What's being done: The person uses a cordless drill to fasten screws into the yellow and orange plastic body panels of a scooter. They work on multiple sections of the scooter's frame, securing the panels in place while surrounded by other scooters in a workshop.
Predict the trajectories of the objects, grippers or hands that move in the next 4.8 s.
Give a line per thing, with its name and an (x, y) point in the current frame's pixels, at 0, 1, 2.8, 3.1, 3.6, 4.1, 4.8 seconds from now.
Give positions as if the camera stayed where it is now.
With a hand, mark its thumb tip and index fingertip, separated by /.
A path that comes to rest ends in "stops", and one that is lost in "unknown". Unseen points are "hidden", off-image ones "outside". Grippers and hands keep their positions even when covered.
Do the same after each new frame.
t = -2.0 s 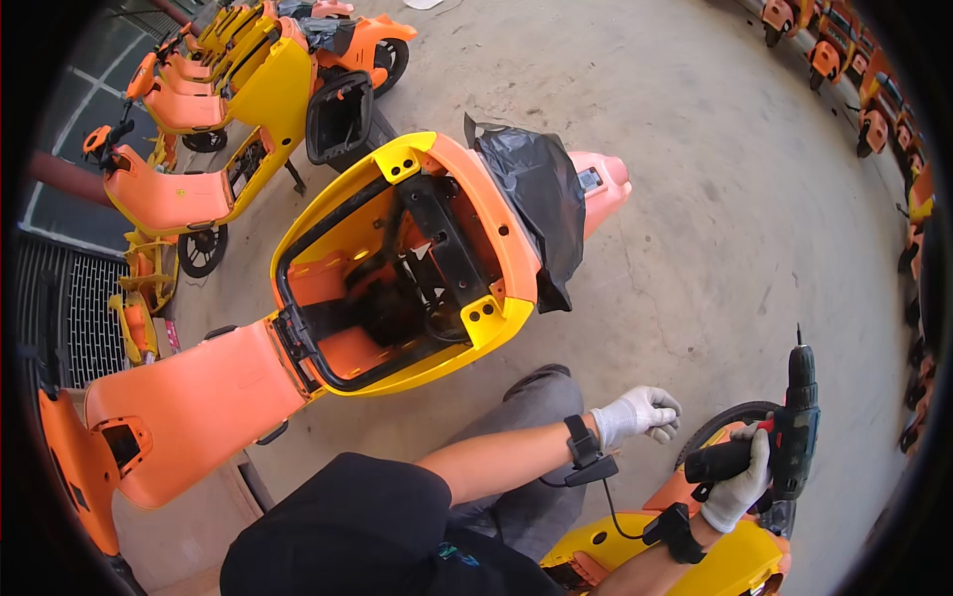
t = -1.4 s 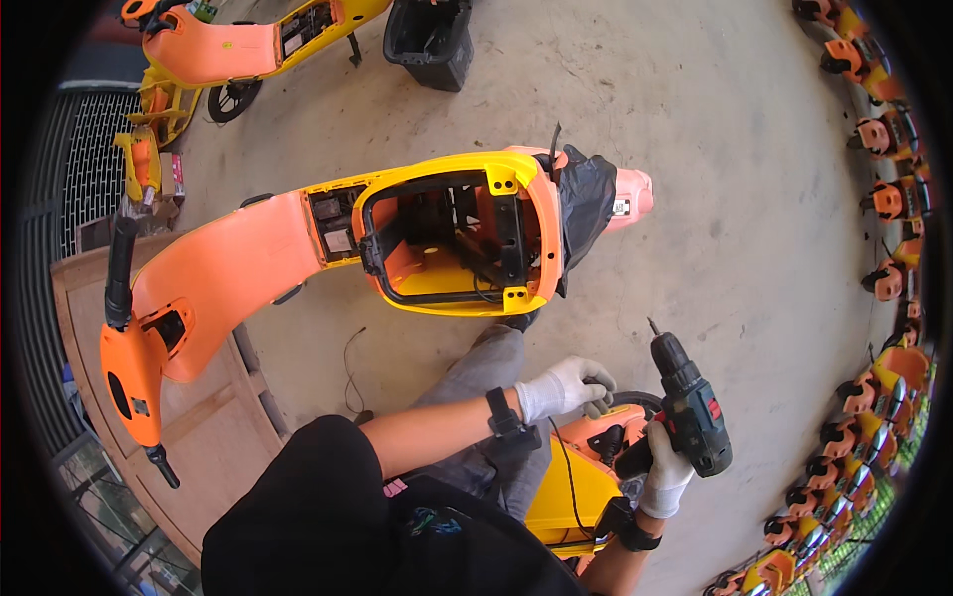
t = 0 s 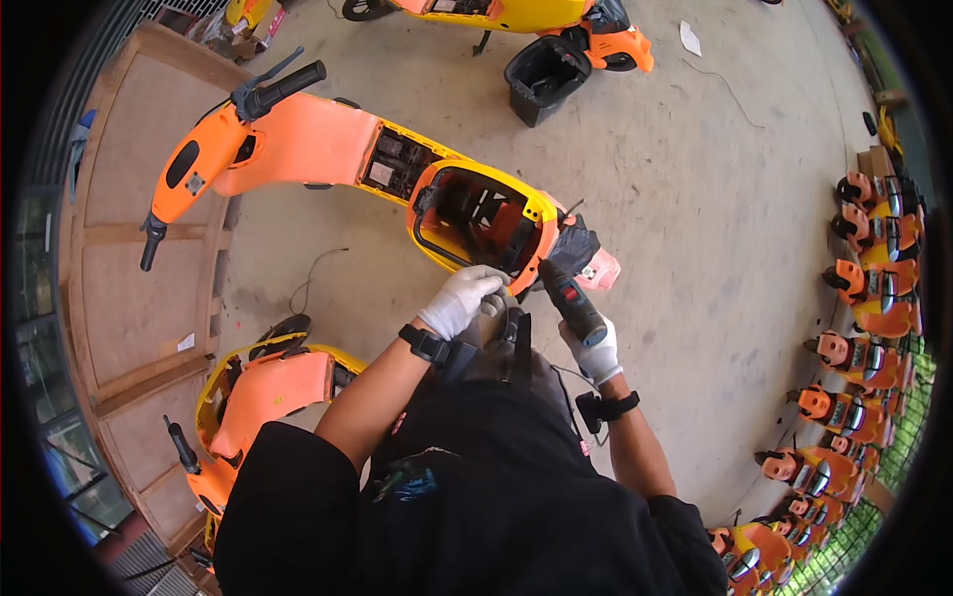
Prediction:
black cordless drill: (575, 305) (572, 270) (589, 307) (585, 312) (581, 308) (578, 307) (568, 301)
left hand: (495, 277)/(506, 278) (534, 240)/(541, 231) (539, 254)/(545, 257) (534, 248)/(538, 261) (531, 244)/(535, 258) (532, 245)/(531, 264) (530, 239)/(535, 253)
right hand: (562, 326)/(569, 312) (553, 286)/(558, 275) (563, 324)/(567, 316) (561, 328)/(563, 320) (558, 327)/(561, 318) (558, 328)/(561, 322) (551, 319)/(556, 312)

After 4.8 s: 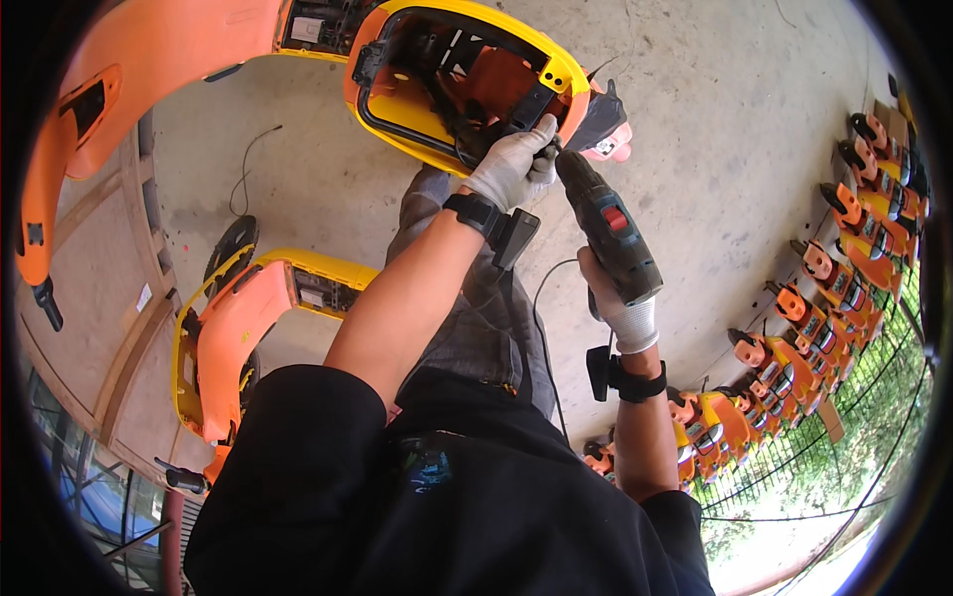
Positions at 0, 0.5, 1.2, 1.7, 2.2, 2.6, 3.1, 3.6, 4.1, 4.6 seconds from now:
black cordless drill: (610, 229) (603, 186) (597, 169) (610, 157) (606, 161) (586, 171) (596, 202) (652, 229) (641, 245) (640, 249)
left hand: (547, 117)/(554, 139) (560, 104)/(568, 110) (563, 103)/(561, 109) (542, 120)/(546, 134) (531, 145)/(540, 153) (525, 161)/(539, 160) (513, 148)/(528, 152) (514, 168)/(522, 175) (528, 207)/(539, 214) (528, 207)/(538, 217)
right hand: (585, 255)/(592, 244) (578, 213)/(591, 197) (566, 196)/(581, 185) (580, 184)/(587, 165) (580, 185)/(587, 176) (587, 191)/(603, 181) (620, 211)/(621, 188) (622, 274)/(624, 254) (630, 287)/(624, 258) (634, 289)/(628, 265)

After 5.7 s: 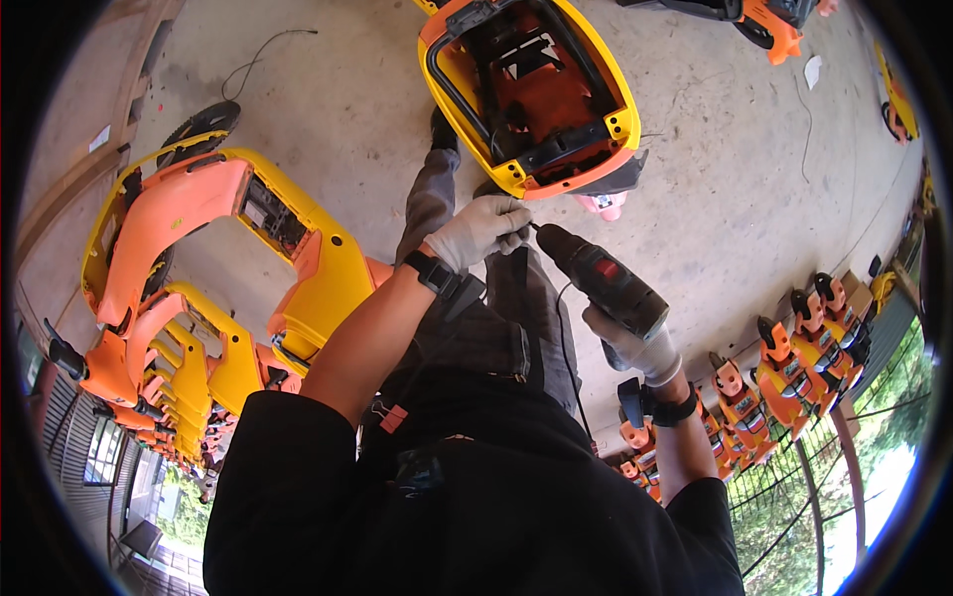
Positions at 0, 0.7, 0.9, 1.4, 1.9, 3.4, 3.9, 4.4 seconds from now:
black cordless drill: (608, 283) (561, 280) (552, 272) (544, 251) (564, 231) (540, 244) (540, 244) (548, 256)
left hand: (527, 213)/(531, 224) (524, 188)/(529, 199) (528, 187)/(531, 196) (530, 187)/(527, 198) (526, 192)/(519, 198) (509, 183)/(501, 199) (509, 184)/(502, 198) (501, 189)/(511, 197)
right hand: (591, 318)/(589, 288) (561, 298)/(571, 271) (548, 296)/(568, 266) (541, 283)/(559, 254) (551, 263)/(559, 243) (538, 270)/(555, 258) (534, 269)/(555, 261) (575, 238)/(578, 237)

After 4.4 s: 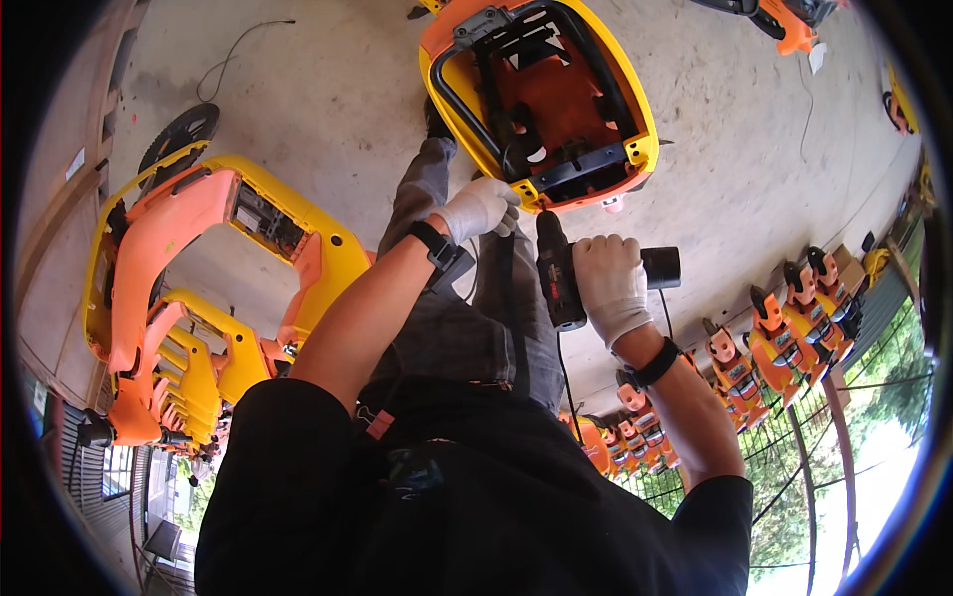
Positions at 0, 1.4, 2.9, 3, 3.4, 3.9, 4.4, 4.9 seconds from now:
black cordless drill: (561, 276) (663, 285) (717, 294) (716, 290) (706, 246) (718, 186) (726, 123) (724, 135)
left hand: (510, 200)/(519, 206) (601, 301)/(582, 309) (619, 331)/(625, 324) (615, 328)/(621, 321) (591, 288)/(595, 297) (592, 246)/(604, 257) (637, 206)/(651, 218) (637, 209)/(643, 211)
right hand: (588, 259)/(590, 256) (641, 326)/(660, 302) (702, 330)/(722, 302) (701, 326)/(722, 298) (691, 296)/(724, 265) (708, 239)/(739, 200) (734, 171)/(752, 136) (731, 183)/(748, 148)

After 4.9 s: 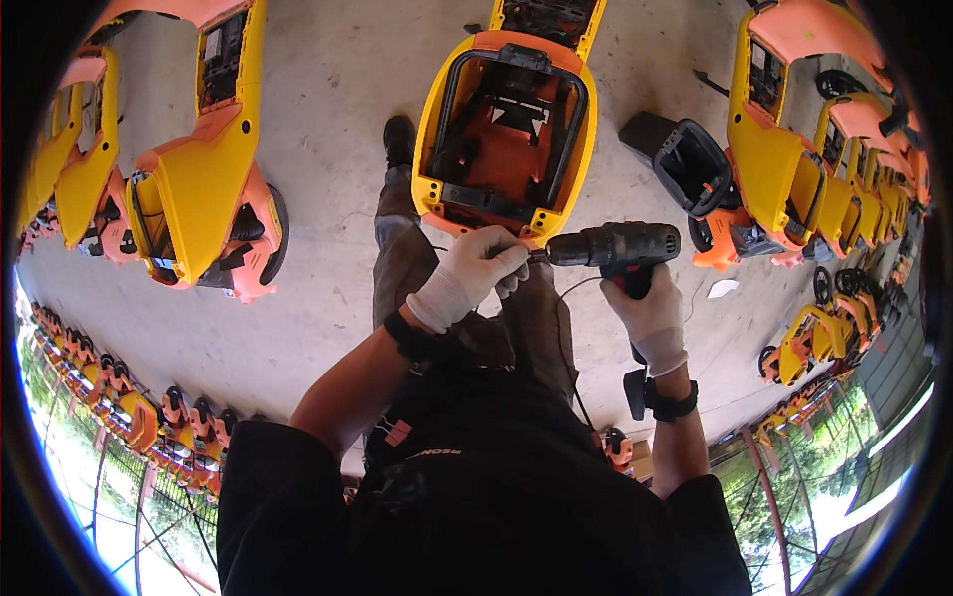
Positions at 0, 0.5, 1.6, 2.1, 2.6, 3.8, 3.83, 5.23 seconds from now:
black cordless drill: (624, 247) (609, 244) (593, 220) (586, 207) (575, 185) (507, 108) (507, 110) (495, 126)
left hand: (524, 250)/(525, 258) (512, 255)/(511, 258) (495, 260)/(489, 265) (497, 264)/(489, 262) (495, 252)/(487, 252) (428, 202)/(428, 216) (429, 199)/(427, 213) (448, 156)/(432, 158)
right hand: (609, 283)/(636, 269) (596, 280)/(624, 268) (587, 263)/(625, 243) (586, 250)/(619, 225) (575, 227)/(613, 199) (524, 148)/(543, 115) (523, 147)/(542, 115) (517, 143)/(530, 126)

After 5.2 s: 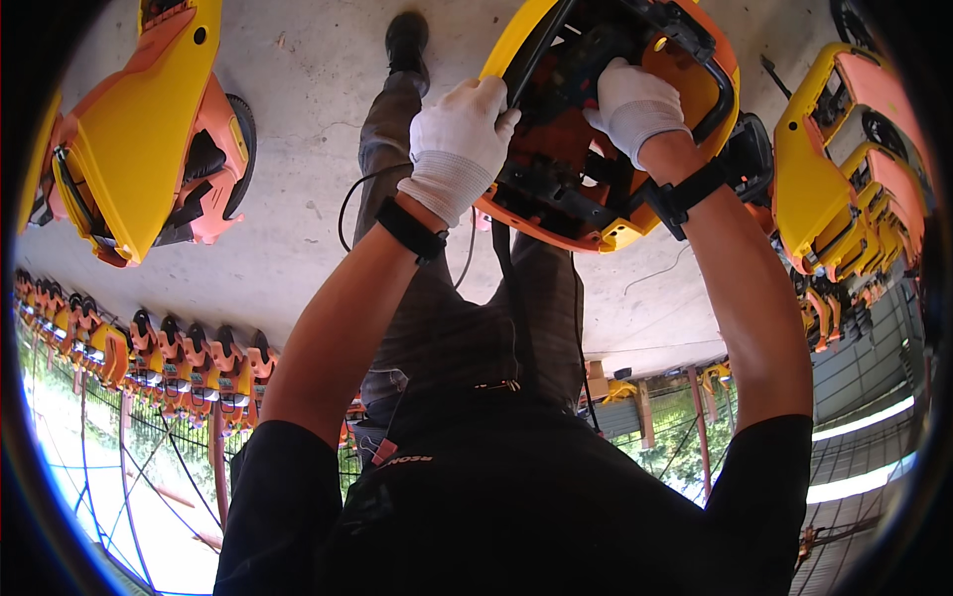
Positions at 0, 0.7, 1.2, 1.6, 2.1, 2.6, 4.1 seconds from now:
black cordless drill: (573, 74) (569, 72) (567, 69) (564, 71) (571, 71) (579, 69) (713, 182)
left hand: (512, 112)/(489, 110) (499, 112)/(467, 126) (493, 105)/(466, 126) (494, 103)/(467, 125) (495, 102)/(470, 123) (495, 102)/(470, 121) (567, 204)/(581, 199)
right hand: (600, 109)/(619, 90) (598, 102)/(614, 83) (608, 91)/(612, 79) (606, 92)/(612, 78) (609, 89)/(613, 90) (621, 95)/(624, 72) (700, 231)/(734, 219)

